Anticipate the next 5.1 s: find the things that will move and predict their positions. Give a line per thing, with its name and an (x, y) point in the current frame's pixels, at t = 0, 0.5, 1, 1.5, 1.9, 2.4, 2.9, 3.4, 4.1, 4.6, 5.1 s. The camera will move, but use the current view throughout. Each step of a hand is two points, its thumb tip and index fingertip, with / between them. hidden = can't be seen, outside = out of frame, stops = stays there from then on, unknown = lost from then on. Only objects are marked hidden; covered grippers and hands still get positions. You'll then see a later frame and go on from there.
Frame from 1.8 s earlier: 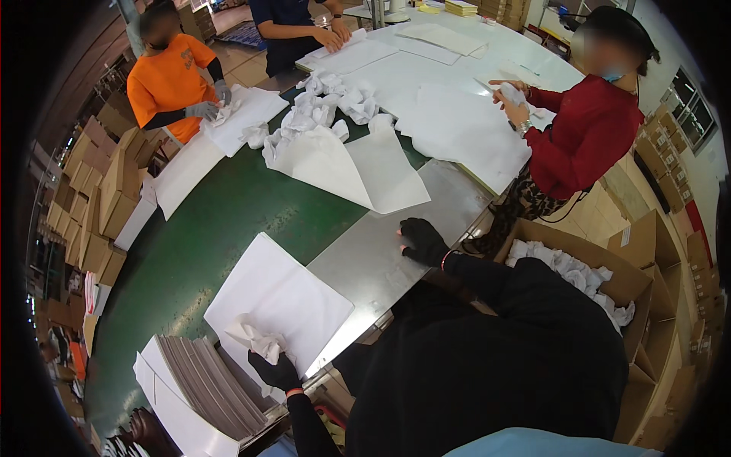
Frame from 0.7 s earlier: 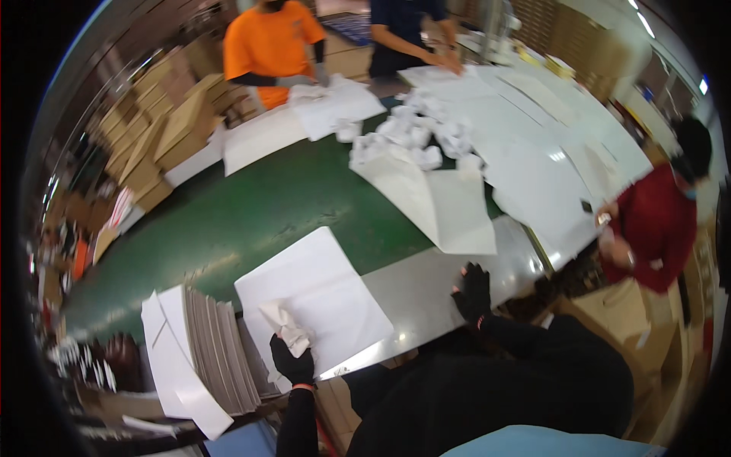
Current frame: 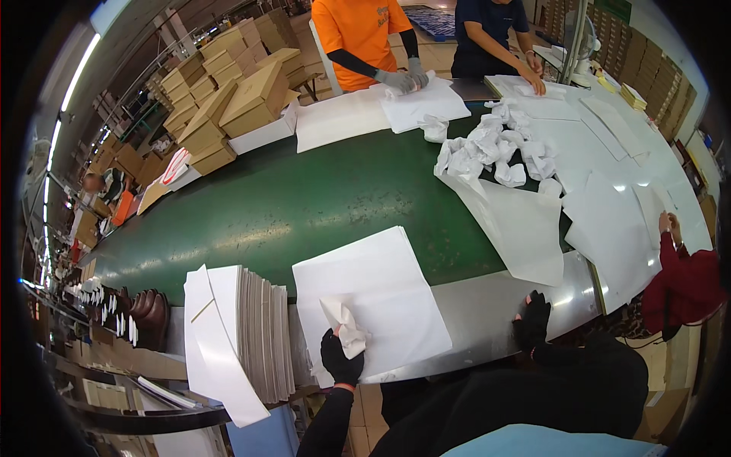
crumpled off-white paper: (344, 327) (352, 319) (362, 360) (388, 368) (331, 324) (393, 305) (392, 312) (390, 313) (401, 323) hidden hidden
white wrapping paper sheet: (375, 302) (375, 302) (375, 302) (375, 302) (375, 302) (375, 302) (381, 283) (417, 330) (400, 342) (400, 334) (399, 333)
left hand: (359, 342)/(342, 327) (350, 330)/(353, 319) (275, 398)/(255, 369) (421, 388)/(341, 352) (348, 333)/(310, 318) (378, 312)/(383, 300) (407, 336)/(412, 318) (406, 348)/(408, 332) (393, 338)/(389, 327) (396, 344)/(392, 332) (395, 342)/(383, 323)
right hand: (517, 320)/(532, 295) (476, 310)/(488, 285) (458, 295)/(462, 260) (408, 374)/(384, 347) (412, 355)/(404, 326) (443, 349)/(439, 338) (443, 339)/(441, 335) (438, 319)/(437, 312) (421, 368)/(404, 341) (407, 340)/(405, 326) (417, 353)/(400, 325)

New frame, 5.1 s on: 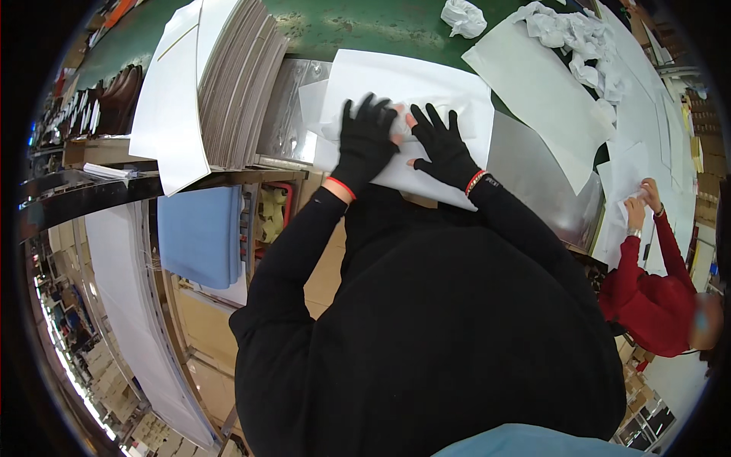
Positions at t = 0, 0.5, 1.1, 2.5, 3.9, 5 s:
white wrapping paper sheet: (402, 131) (410, 141) (412, 121) (433, 178) (463, 178) (501, 201)
left hand: (397, 137)/(395, 106) (403, 151)/(397, 136) (386, 120)/(374, 117) (415, 139)/(396, 99) (429, 174)/(415, 126) (475, 179)/(459, 147)
right hand: (413, 162)/(411, 119) (431, 173)/(439, 127) (411, 192)/(419, 152) (435, 208)/(431, 153) (452, 211)/(458, 154) (522, 243)/(511, 212)

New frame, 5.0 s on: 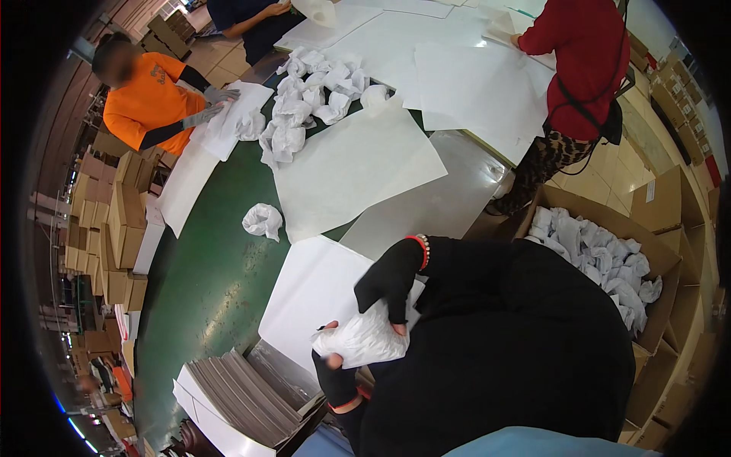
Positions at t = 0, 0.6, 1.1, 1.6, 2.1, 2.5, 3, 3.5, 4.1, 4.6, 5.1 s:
white wrapping paper sheet: (363, 338) (322, 336) (323, 344) (341, 359) (337, 365) (339, 362) (336, 368) (341, 380) (351, 380) (354, 379) (354, 374)
left hand: (333, 358)/(331, 326) (331, 349)/(306, 339) (338, 359)/(310, 342) (351, 381)/(340, 363) (333, 395)/(338, 371) (333, 389)/(332, 364) (298, 395)/(300, 371) (299, 414)/(298, 377) (301, 401)/(324, 374) (309, 389)/(334, 381) (310, 375)/(321, 339)
right hand: (403, 336)/(381, 326) (329, 327)/(316, 311) (336, 351)/(317, 320) (353, 378)/(341, 358) (354, 382)/(340, 361) (354, 377)/(342, 357) (355, 385)/(334, 365) (330, 370)/(338, 364) (326, 368)/(342, 375) (324, 359)/(337, 367) (323, 356)/(291, 312)

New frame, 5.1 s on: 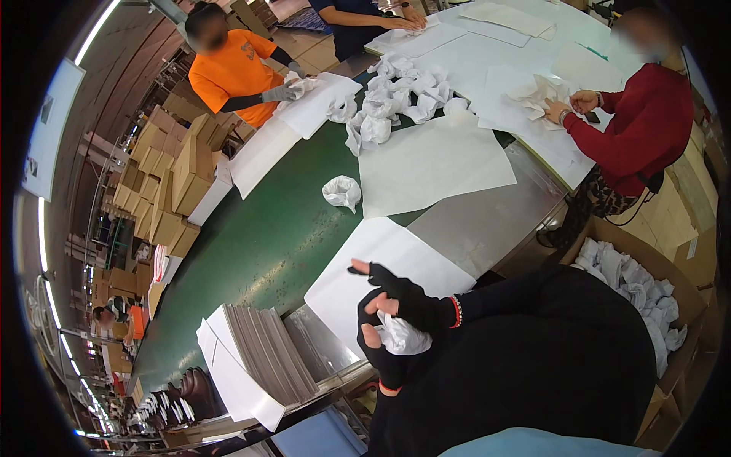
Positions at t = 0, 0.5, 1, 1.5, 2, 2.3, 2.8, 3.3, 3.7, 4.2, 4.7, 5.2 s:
white wrapping paper sheet: (402, 335) (361, 333) (405, 266) (432, 240) stops
left hand: (361, 325)/(379, 297) (344, 351)/(324, 324) (387, 326)/(359, 322) (371, 327)/(342, 315) (343, 332)/(322, 331) (304, 351)/(289, 349) (288, 444)/(259, 455) (324, 347)/(287, 339) (352, 327)/(315, 316) (333, 351)/(292, 343) (405, 336)/(379, 311) (407, 323)/(369, 291)
right hand: (379, 309)/(358, 265) (380, 366)/(347, 316) (405, 282)/(401, 267) (428, 248)/(429, 237) stops

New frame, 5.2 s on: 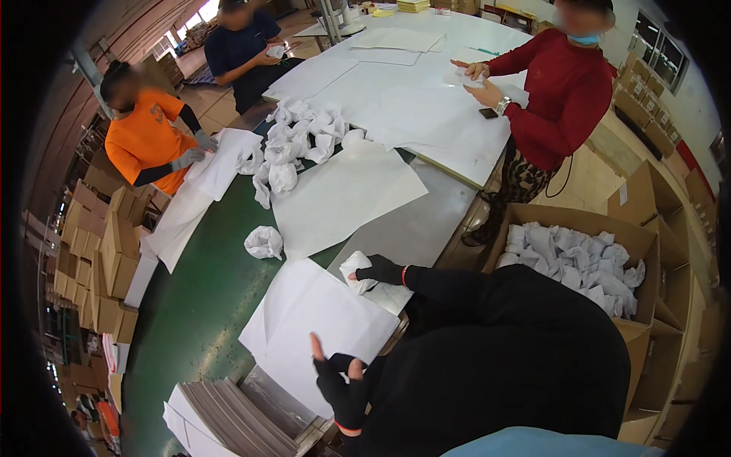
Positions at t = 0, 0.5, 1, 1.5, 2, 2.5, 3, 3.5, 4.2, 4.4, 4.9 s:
white wrapping paper sheet: (358, 271) (358, 271) (356, 269) (358, 270) (358, 270) (358, 271) (363, 265) (366, 261) stops
left hand: (353, 358)/(307, 337) (355, 355)/(328, 338) (367, 365)/(342, 343) outside/(306, 456) (294, 391)/(300, 362) (290, 392)/(294, 361) (293, 412)/(293, 379) (290, 400)/(289, 367) (286, 398)/(290, 384) (279, 416)/(300, 423) outside
right hand: (352, 277)/(357, 270) (353, 276)/(356, 271) (351, 274)/(355, 273) (353, 274)/(356, 272) (352, 272)/(354, 272) (352, 274)/(354, 274) (359, 268)/(358, 267) (362, 260)/(361, 262) stops

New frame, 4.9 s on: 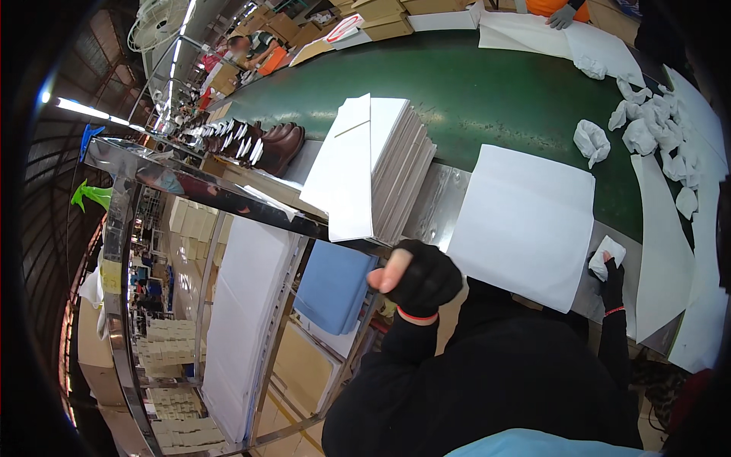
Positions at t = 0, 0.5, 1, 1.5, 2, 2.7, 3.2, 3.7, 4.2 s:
left hand: (365, 285)/(383, 289) (339, 247)/(384, 175) (352, 247)/(393, 179) (348, 247)/(388, 186) (366, 236)/(400, 182) (375, 227)/(415, 177) (340, 241)/(371, 191) (408, 216)/(369, 187) (445, 197)/(424, 164)

